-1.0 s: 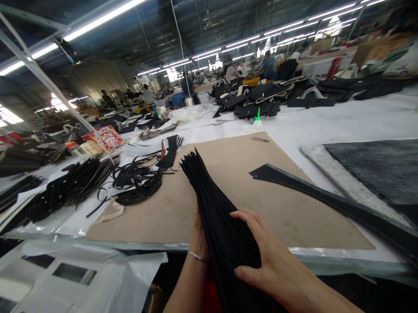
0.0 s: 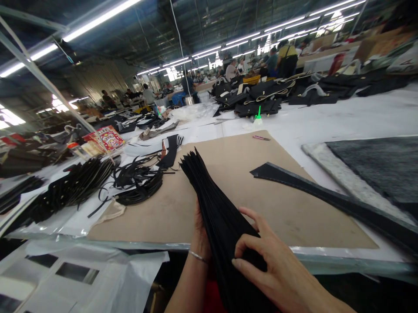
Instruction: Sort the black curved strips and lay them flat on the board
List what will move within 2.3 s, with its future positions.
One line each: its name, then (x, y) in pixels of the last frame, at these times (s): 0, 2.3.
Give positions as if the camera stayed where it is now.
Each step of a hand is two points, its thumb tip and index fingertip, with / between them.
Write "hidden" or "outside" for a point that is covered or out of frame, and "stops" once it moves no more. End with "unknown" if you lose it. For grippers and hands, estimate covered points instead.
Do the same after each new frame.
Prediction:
left hand: (203, 198)/(222, 203) (205, 199)/(216, 196)
right hand: (240, 259)/(238, 263) (253, 255)/(238, 257)

